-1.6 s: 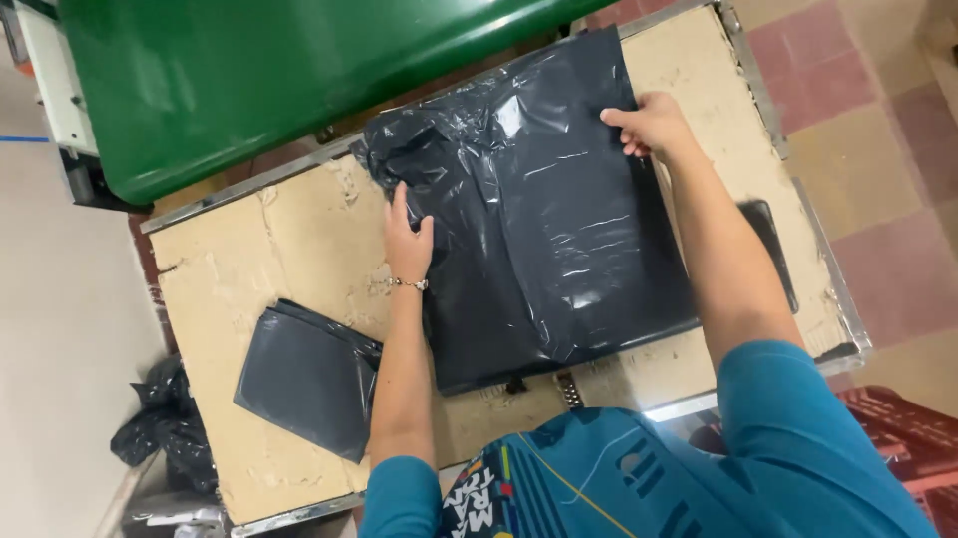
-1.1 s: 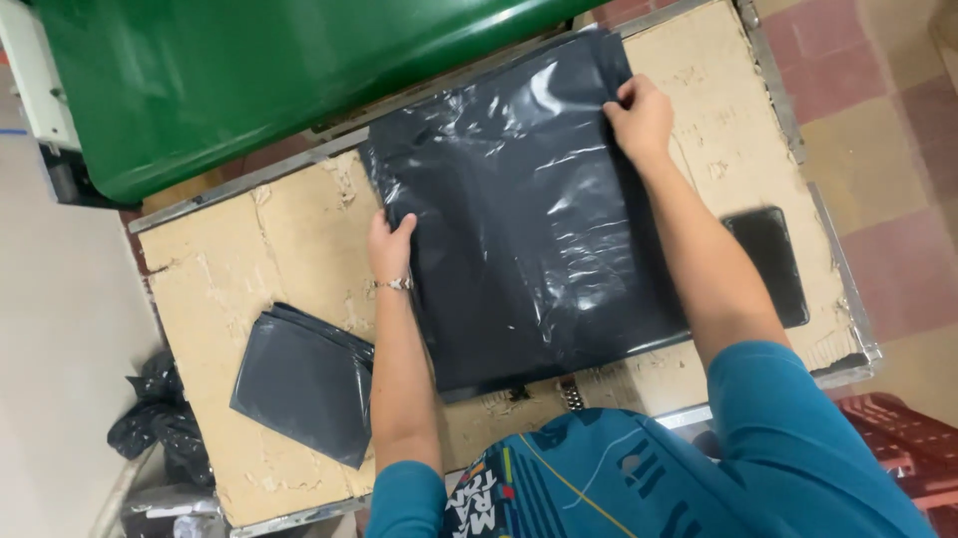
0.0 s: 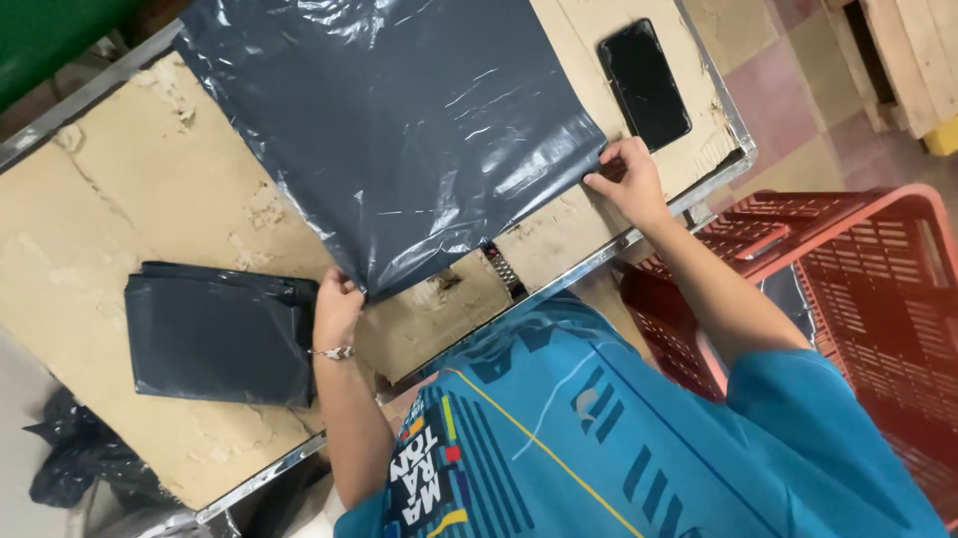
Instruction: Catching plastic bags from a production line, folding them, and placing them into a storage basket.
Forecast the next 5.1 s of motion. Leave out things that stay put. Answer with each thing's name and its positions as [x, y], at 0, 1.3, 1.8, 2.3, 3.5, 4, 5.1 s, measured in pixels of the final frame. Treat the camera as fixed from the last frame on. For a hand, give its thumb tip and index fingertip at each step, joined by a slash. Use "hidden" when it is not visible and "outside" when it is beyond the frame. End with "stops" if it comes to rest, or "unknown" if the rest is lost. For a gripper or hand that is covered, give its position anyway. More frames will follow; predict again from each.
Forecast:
black plastic bag: [397, 127] [403, 134] [418, 127] [402, 122] [453, 191] [471, 192] [561, 216]
left hand: [372, 286]/[359, 271] [373, 285]/[360, 277] [371, 283]/[362, 279] [374, 243]/[351, 243] [326, 223]/[315, 213] [442, 307]/[429, 307] [483, 243]/[478, 239]
right hand: [586, 179]/[604, 159] [583, 172]/[593, 164] [594, 175]/[607, 171] [582, 144]/[577, 115] [550, 203]/[542, 192] [477, 301]/[457, 267] [571, 242]/[576, 232]

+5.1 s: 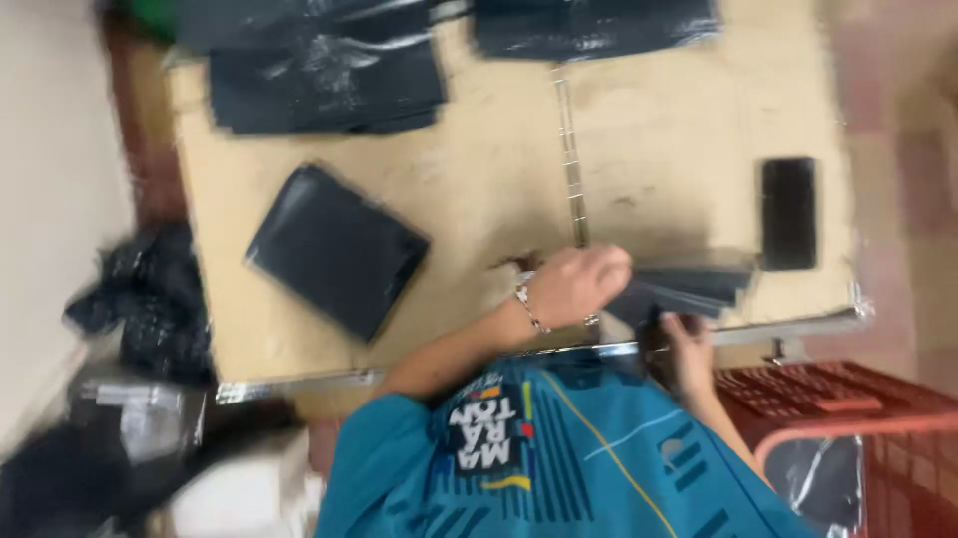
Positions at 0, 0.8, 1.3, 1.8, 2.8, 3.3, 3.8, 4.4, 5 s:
black plastic bag: [677, 291] [355, 244] [374, 289] outside hidden hidden hidden hidden hidden
black plastic bag: [591, 27] [591, 27] [591, 27] [591, 27] [591, 27] outside outside [610, 237] [611, 146]
left hand: [620, 276]/[616, 271] [311, 209]/[283, 194] [356, 268]/[343, 244] [467, 260]/[469, 245] [466, 144]/[458, 137] [461, 176]/[458, 172] [617, 163]/[621, 170] [470, 337]/[468, 313] [479, 93]/[469, 59]
right hand: [660, 322]/[666, 316] [384, 280]/[396, 272] [406, 299]/[429, 251] outside [696, 24]/[719, 5] [673, 13]/outside outside [764, 310]/[757, 296] [761, 28]/[799, 40]

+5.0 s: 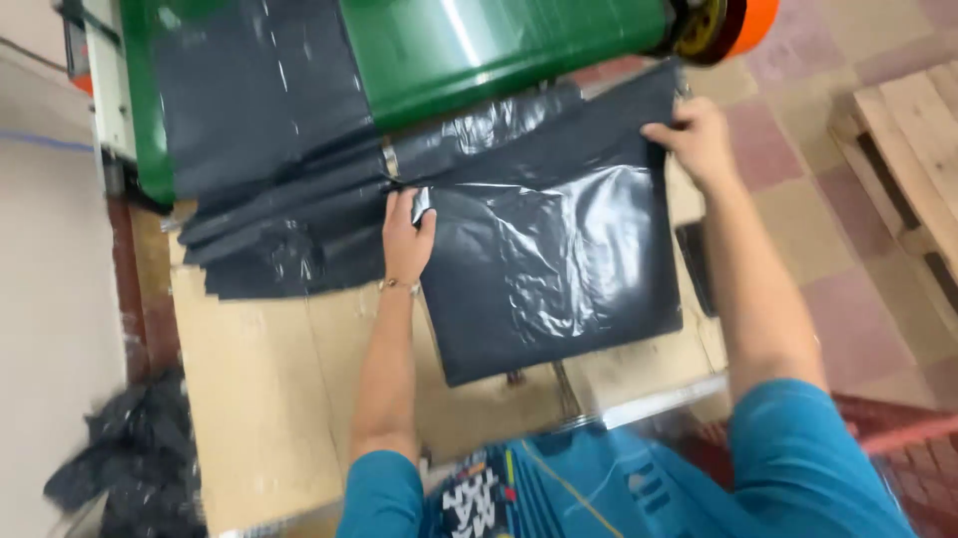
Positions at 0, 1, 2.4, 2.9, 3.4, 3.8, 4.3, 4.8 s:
black plastic bag: [546, 239] [514, 227] [541, 268] [571, 303] [577, 293] stops
black plastic bag: [269, 149] [269, 149] [269, 149] [269, 149] [269, 149] [258, 188] [195, 214] [296, 320]
left hand: [430, 215]/[418, 191] [453, 196]/[437, 168] [484, 365]/[481, 357] [531, 265]/[541, 306] [515, 298]/[500, 285] [355, 354]/[346, 346] [342, 333]/[345, 329] [253, 400]/[261, 400]
right hand: [645, 131]/[676, 135] [558, 131]/[592, 114] [600, 323]/[589, 296] [588, 350]/[593, 365] [632, 319]/[645, 315] [367, 210]/[391, 199] [311, 222]/[317, 217] [435, 353]/[449, 338]

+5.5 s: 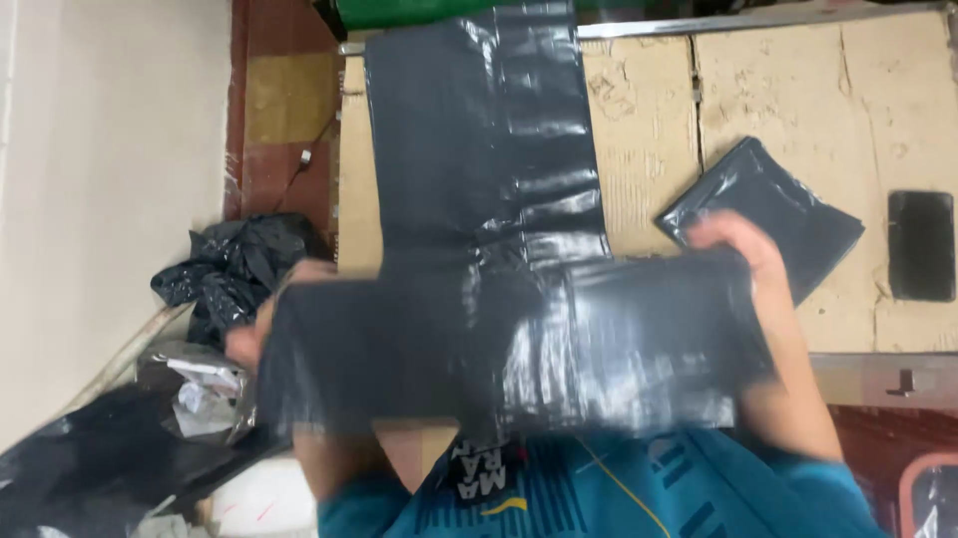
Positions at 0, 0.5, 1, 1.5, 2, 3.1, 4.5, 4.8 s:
black plastic bag: [494, 254] [488, 147] [484, 127] [476, 181] [490, 193] [560, 225] [794, 222] [880, 266]
left hand: [310, 322]/[333, 304] [388, 146]/[375, 123] [468, 132]/[460, 109] [362, 144]/[396, 153] [438, 281]/[422, 249] [512, 201]/[495, 187] [748, 188]/[709, 171] [864, 240]/[856, 227]
right hand: [740, 247]/[699, 231] [576, 79]/[585, 83] [554, 33]/[585, 25] [578, 180]/[580, 179] [601, 250]/[586, 236] [590, 273]/[583, 292] [839, 273]/[864, 274] [893, 268]/outside

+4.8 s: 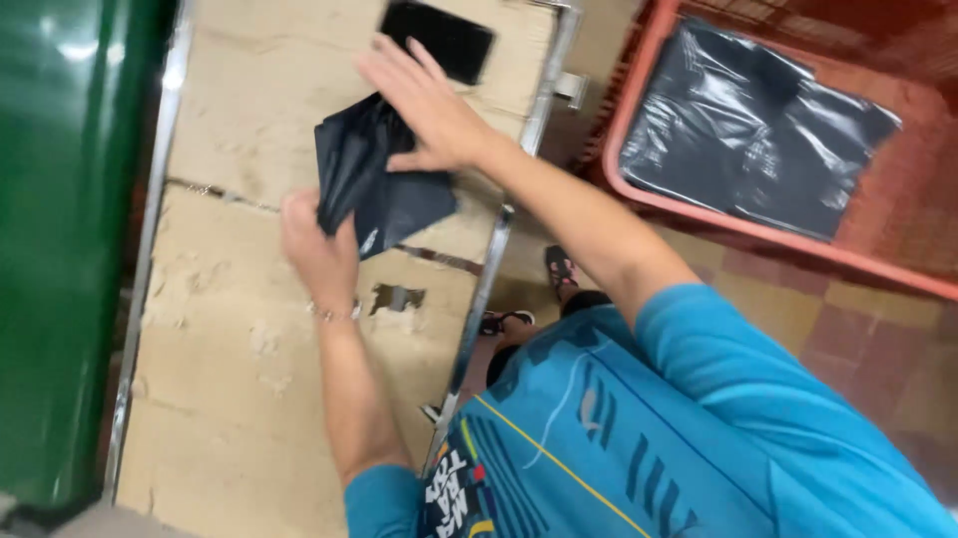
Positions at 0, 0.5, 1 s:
black plastic bag: [382, 176] [800, 51] [707, 125]
left hand: [337, 206]/[327, 203] [297, 257]/[284, 256] [202, 363]/[211, 357]
right hand: [384, 169]/[364, 75] [811, 62]/[829, 36] [467, 102]/[482, 97]

